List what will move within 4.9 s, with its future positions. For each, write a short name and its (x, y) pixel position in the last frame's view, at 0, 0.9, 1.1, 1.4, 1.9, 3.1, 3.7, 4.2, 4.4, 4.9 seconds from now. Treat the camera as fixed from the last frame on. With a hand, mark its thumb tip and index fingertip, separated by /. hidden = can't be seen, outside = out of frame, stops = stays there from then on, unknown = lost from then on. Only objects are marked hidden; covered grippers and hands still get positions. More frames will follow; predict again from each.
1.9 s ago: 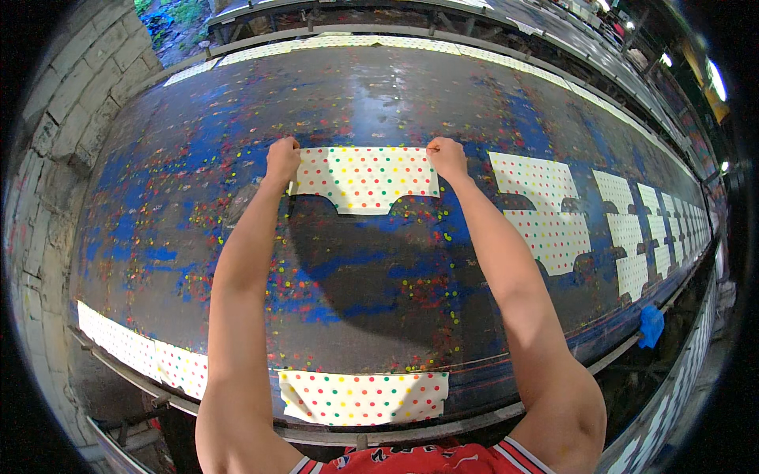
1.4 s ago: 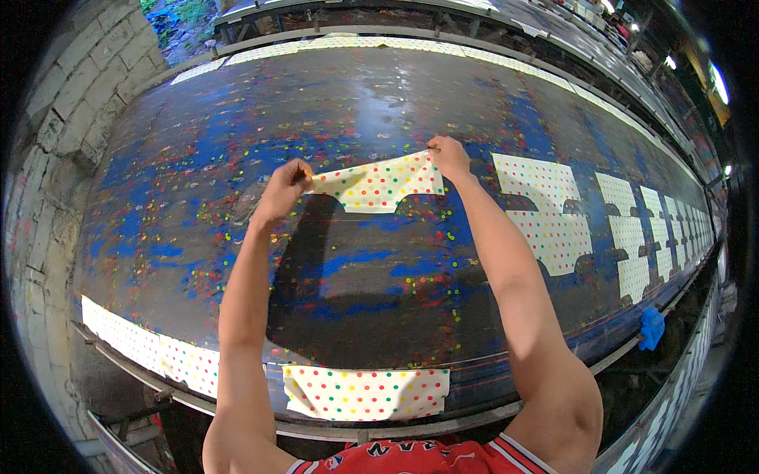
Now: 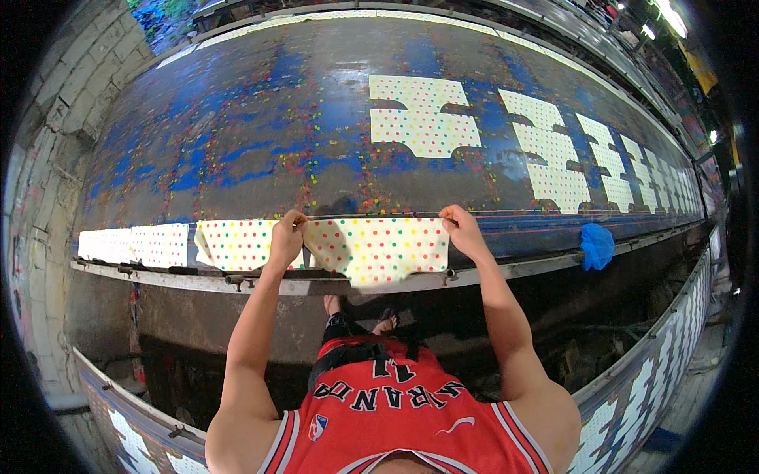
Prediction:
white polka-dot fabric piece: (425, 133) (425, 133) (425, 133) (425, 133) (425, 133) (428, 134) (418, 103) (413, 102) (413, 102) (429, 87)
left hand: (302, 223)/(301, 218) (299, 198)/(298, 194) (315, 184)/(314, 181) (341, 155)/(339, 149) (364, 114)/(361, 113) (366, 114)/(364, 113) (361, 82)/(359, 82) (358, 83)/(355, 82) (361, 82)/(358, 82) (363, 83)/(363, 81)
right hand: (443, 221)/(442, 216) (467, 207)/(461, 202) (471, 204)/(468, 199) (480, 183)/(477, 181) (479, 129)/(479, 129) (476, 120)/(475, 118) (461, 87)/(461, 87) (456, 86)/(455, 86) (457, 87)/(456, 87) (479, 78)/(478, 75)

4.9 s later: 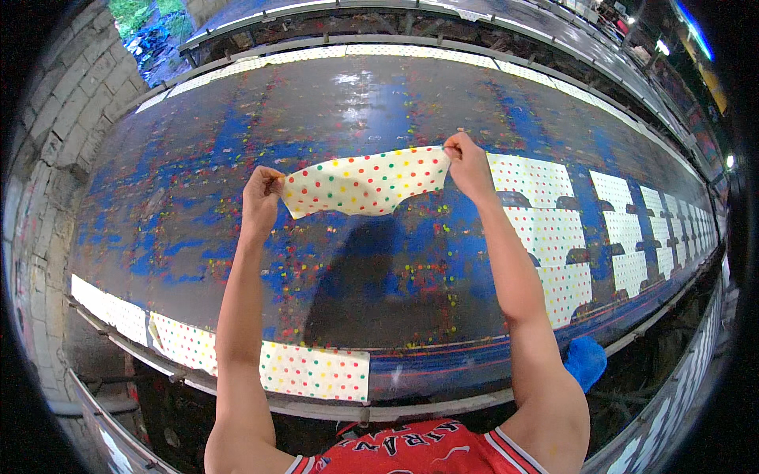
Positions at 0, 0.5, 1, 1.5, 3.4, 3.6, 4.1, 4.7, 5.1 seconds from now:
white polka-dot fabric piece: (365, 182) (396, 303) (446, 384) (440, 369) stops
white polka-dot fabric piece: (566, 292) (566, 292) (566, 292) (566, 292) (566, 292) (566, 292) (543, 292) (558, 296) (583, 317)
left hand: (281, 180)/(281, 178) (269, 270)/(267, 257) (368, 371)/(369, 361) (366, 346)/(364, 338) (459, 340)/(454, 336) (489, 299)/(490, 292) (484, 267)/(482, 263) (505, 281)/(502, 276) (518, 301)/(520, 297)
right hand: (449, 152)/(449, 147) (525, 281)/(523, 272) (530, 363)/(533, 356) (517, 345)/(518, 337) (577, 332)/(577, 324) (586, 286)/(585, 284) (577, 262)/(579, 258) (589, 274)/(592, 273) (622, 290)/(624, 284)

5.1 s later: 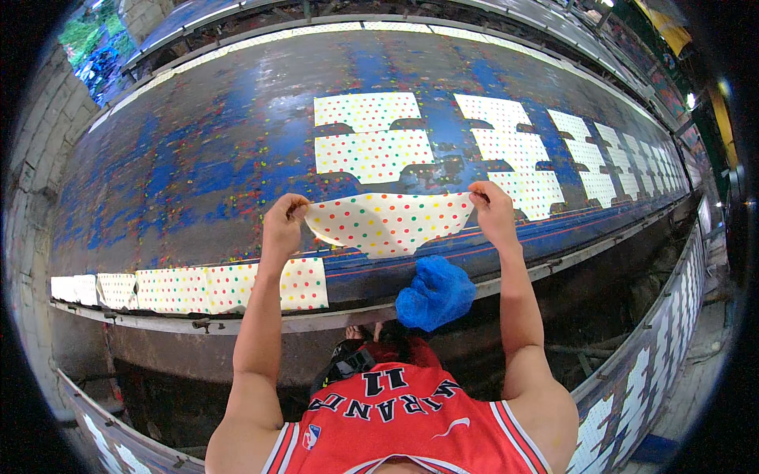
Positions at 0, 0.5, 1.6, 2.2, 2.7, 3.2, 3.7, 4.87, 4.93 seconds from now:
white polka-dot fabric piece: (389, 222) (383, 215) (395, 233) (493, 218) (529, 204) (520, 197) (520, 196) (520, 179) (518, 179)
left hand: (302, 208)/(305, 204) (311, 196)/(313, 194) (305, 225)/(307, 222) (426, 197)/(427, 195) (485, 195)/(482, 195) (475, 177)/(472, 175) (478, 179)/(476, 176) (464, 176)/(464, 173) (445, 178)/(444, 175)
right hand: (472, 196)/(473, 189) (445, 186)/(444, 183) (475, 210)/(475, 209) (545, 213)/(544, 211) (564, 185)/(563, 184) (550, 176)/(548, 174) (547, 175)/(546, 172) (559, 166)/(560, 164) (553, 169)/(554, 166)

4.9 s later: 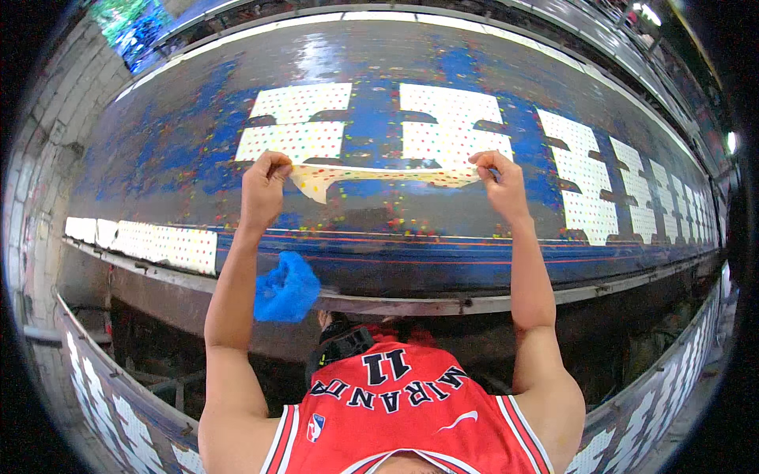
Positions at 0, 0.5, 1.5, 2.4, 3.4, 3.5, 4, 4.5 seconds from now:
white polka-dot fabric piece: (384, 175) (277, 227) (195, 244) (130, 218) (276, 250) stops
crumpled blue mesh cloth: (286, 288) (286, 288) (276, 289) (208, 174) (215, 168) stops
left hand: (285, 169)/(284, 166) (210, 223)/(210, 219) (150, 250)/(149, 251) (114, 259)/(114, 259) (227, 225)/(226, 223) (227, 226)/(227, 224) (226, 222)/(224, 218) (217, 227)/(218, 226)
right hand: (479, 170)/(477, 166) (356, 206)/(354, 204) (256, 230)/(254, 226) (171, 152)/(165, 146) (343, 232)/(344, 229) (345, 231)/(346, 228) (336, 228)/(345, 217) (324, 253)/(336, 219)

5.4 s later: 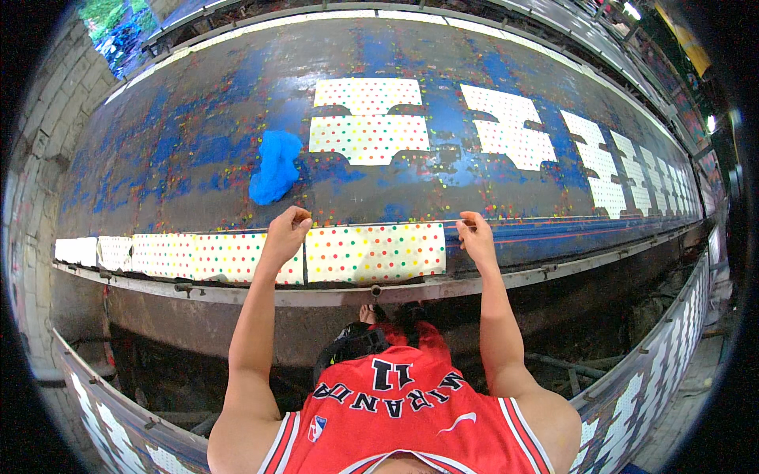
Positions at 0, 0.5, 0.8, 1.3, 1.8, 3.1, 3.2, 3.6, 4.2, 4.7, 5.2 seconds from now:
white polka-dot fabric piece: (369, 137) (369, 137) (369, 137) (371, 134) (371, 134) (374, 95) (371, 96) (370, 97) (370, 91) (395, 77) (461, 198)
left hand: (309, 221)/(308, 219) (333, 159)/(330, 150) (303, 119)/(302, 116) (305, 125)/(305, 124) (306, 125)/(306, 123) (309, 89)/(308, 88) (310, 87)/(308, 86) (310, 87)/(308, 86) (314, 83)/(313, 82) (308, 73)/(310, 69) (360, 169)/(359, 154)
right hand: (459, 222)/(461, 215) (443, 147)/(444, 145) (426, 122)/(427, 120) (421, 120)/(422, 118) (419, 122)/(421, 120) (420, 85)/(419, 85) (416, 84)/(417, 83) (414, 85)/(413, 85) (412, 83)/(413, 81) (459, 82)/(460, 80) (531, 198)/(533, 192)

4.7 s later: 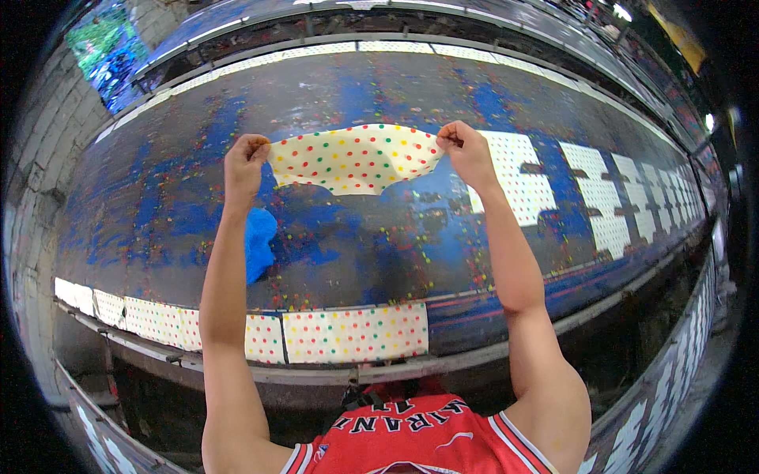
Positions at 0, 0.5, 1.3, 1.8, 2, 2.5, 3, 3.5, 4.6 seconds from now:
white polka-dot fabric piece: (356, 159) (430, 292) (504, 350) (485, 321) (481, 311) stops
left hand: (267, 146)/(269, 142) (327, 264)/(324, 247) (418, 356)/(410, 350) (418, 303)/(414, 297) (417, 296)/(413, 291) (418, 289)/(414, 281) (447, 336)/(443, 323) (463, 357)/(462, 347) (488, 320)/(479, 309)
right hand: (441, 142)/(442, 138) (522, 279)/(525, 271) (570, 315)/(572, 314) (536, 286)/(534, 284) (532, 281)/(530, 279) (534, 276)/(530, 274) (555, 293)/(555, 290) (557, 291)/(556, 290) (570, 292)/(569, 289)

